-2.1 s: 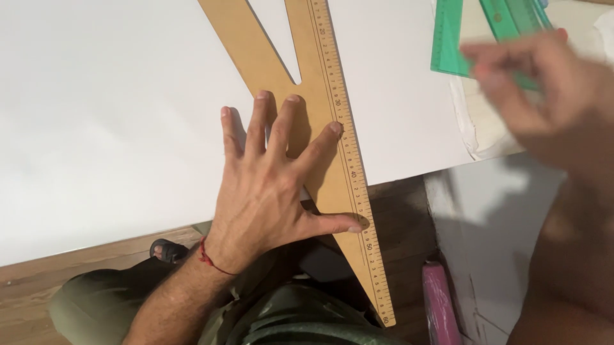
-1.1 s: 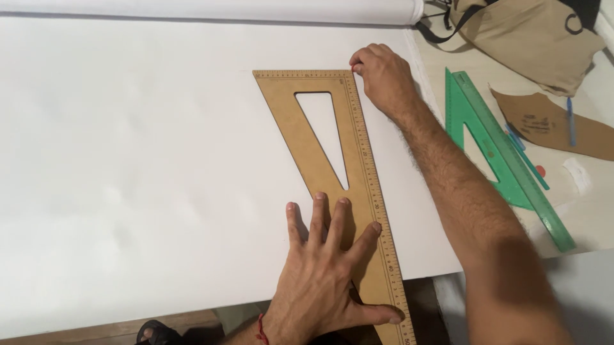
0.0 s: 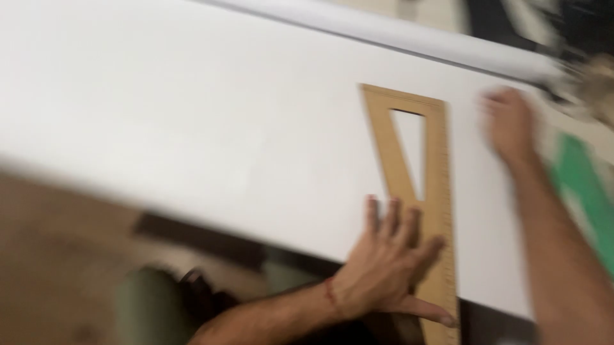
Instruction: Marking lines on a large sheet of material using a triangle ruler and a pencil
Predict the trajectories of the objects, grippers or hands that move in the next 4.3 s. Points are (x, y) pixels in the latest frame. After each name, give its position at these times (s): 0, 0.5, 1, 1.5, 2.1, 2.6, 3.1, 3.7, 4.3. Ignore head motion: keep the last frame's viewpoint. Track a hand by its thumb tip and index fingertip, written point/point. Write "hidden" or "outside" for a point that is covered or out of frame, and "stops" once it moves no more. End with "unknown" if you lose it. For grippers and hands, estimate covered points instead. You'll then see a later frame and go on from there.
tan wooden triangle ruler: (423, 206) (406, 200) (364, 130) (309, 76) (218, 4) outside outside outside outside
small red marking chalk: hidden hidden hidden (584, 146) (359, 54) outside outside outside outside
left hand: (453, 333)/(447, 235) (533, 266)/(426, 188) (471, 205)/(405, 135) (353, 96)/(308, 59) outside outside outside outside outside

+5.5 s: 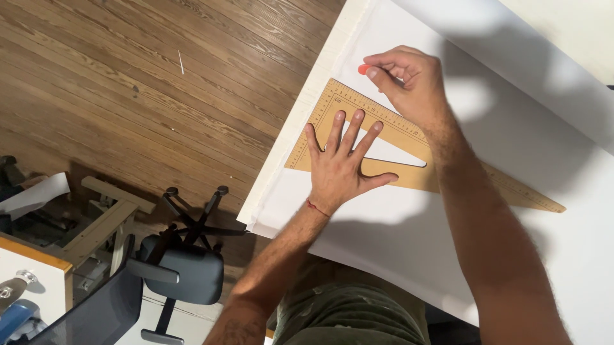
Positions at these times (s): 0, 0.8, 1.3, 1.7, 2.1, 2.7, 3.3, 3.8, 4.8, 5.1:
tan wooden triangle ruler: (430, 166) (428, 167) (430, 168) (433, 169) (432, 172) (430, 175) (451, 177) (450, 180) (447, 183) (452, 186)
small red marking chalk: (364, 69) (346, 74) (355, 89) (469, 151) (587, 220) (528, 237) (547, 238) (550, 239) (537, 198) (478, 167)
left hand: (402, 176)/(380, 122) (401, 178)/(380, 122) (401, 178)/(380, 123) (402, 179)/(384, 123) (401, 178)/(387, 125) (399, 187)/(387, 134) (420, 186)/(412, 134) (421, 189)/(411, 137) (413, 191)/(401, 142) (418, 193)/(406, 143)
right hand: (369, 69)/(365, 63) (353, 73)/(346, 71) (362, 90)/(364, 93) (472, 164)/(482, 161) (583, 225)/(587, 221) (528, 240)/(525, 238) (549, 241)/(548, 239) (552, 241)/(550, 239) (544, 204)/(541, 200) (483, 169)/(482, 164)

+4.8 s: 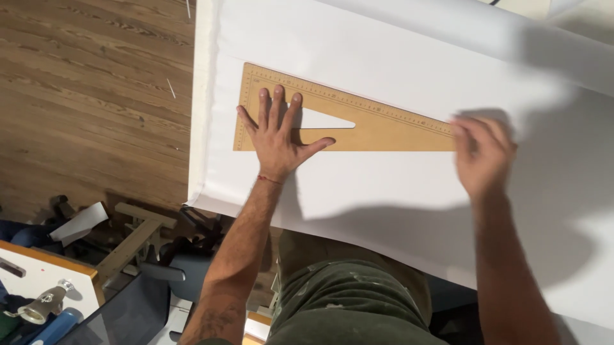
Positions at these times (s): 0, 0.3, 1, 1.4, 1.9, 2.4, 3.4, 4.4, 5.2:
tan wooden triangle ruler: (361, 127) (358, 126) (348, 124) (361, 126) (358, 124) (361, 123) (410, 137) (406, 134) (396, 136)
small red marking chalk: (452, 122) (381, 102) hidden hidden hidden hidden (506, 206) (485, 127) (378, 95)
left hand: (335, 142)/(299, 94) (334, 141)/(300, 93) (331, 138)/(298, 92) (327, 137)/(298, 97) (334, 136)/(301, 91) (335, 136)/(304, 90) (384, 151)/(354, 106) (378, 150)/(347, 102) (375, 151)/(342, 104)
right hand: (459, 126)/(456, 123) (386, 103)/(383, 98) (333, 88)/(329, 85) (268, 68)/(261, 65) (441, 120)/(435, 117) (582, 181)/(583, 178) (508, 210)/(512, 208) (489, 132)/(485, 128) (382, 100)/(379, 98)

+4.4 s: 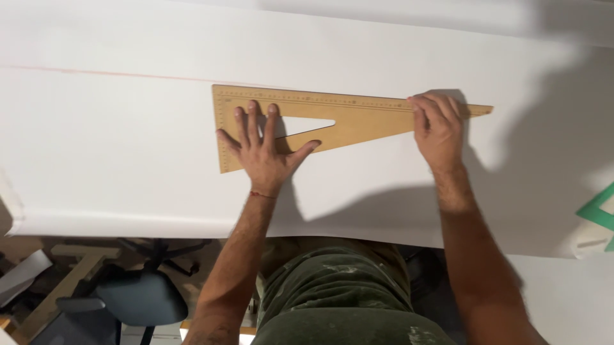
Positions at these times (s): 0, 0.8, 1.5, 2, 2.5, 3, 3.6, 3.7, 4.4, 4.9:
small red marking chalk: (410, 99) (304, 90) (349, 156) (396, 163) (412, 123) (384, 98) (273, 86) (233, 82) (330, 174) (406, 133)
left hand: (320, 143)/(275, 104) (317, 144)/(271, 106) (314, 147)/(270, 107) (307, 146)/(268, 106) (311, 145)/(270, 104) (311, 145)/(269, 104) (305, 145)/(268, 108) (293, 144)/(270, 114) (291, 159)/(284, 128) (294, 161)/(280, 121)
right hand: (414, 102)/(410, 99) (310, 94)/(306, 92) (353, 161)/(350, 155) (396, 168)/(398, 163) (413, 128)/(415, 124) (389, 99)/(386, 96) (275, 88)/(274, 88) (241, 88)/(238, 86) (332, 176)/(332, 173) (407, 137)/(408, 134)

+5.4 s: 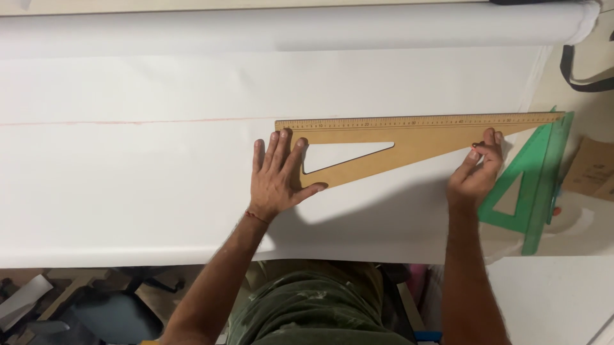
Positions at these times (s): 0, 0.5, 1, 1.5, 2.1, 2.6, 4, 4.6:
tan wooden triangle ruler: (399, 143) (404, 145) (408, 142) (406, 143) (400, 145) (370, 177) (297, 166) (280, 171)
small red marking chalk: (474, 147) (502, 140) (525, 114) (460, 113) (255, 119) (400, 182) (361, 180) hidden
left hand: (328, 189)/(303, 141) (332, 188)/(310, 139) (332, 186)/(310, 138) (331, 186)/(309, 138) (321, 180)/(300, 142) (306, 222)/(278, 176) (228, 194)/(197, 189) (192, 197)/(194, 198)
right hand: (477, 154)/(476, 149) (502, 144)/(504, 141) (537, 115)/(529, 112) (465, 118)/(456, 114) (262, 128)/(257, 123) (400, 188)/(396, 183) (362, 183)/(364, 181) (340, 180)/(342, 167)

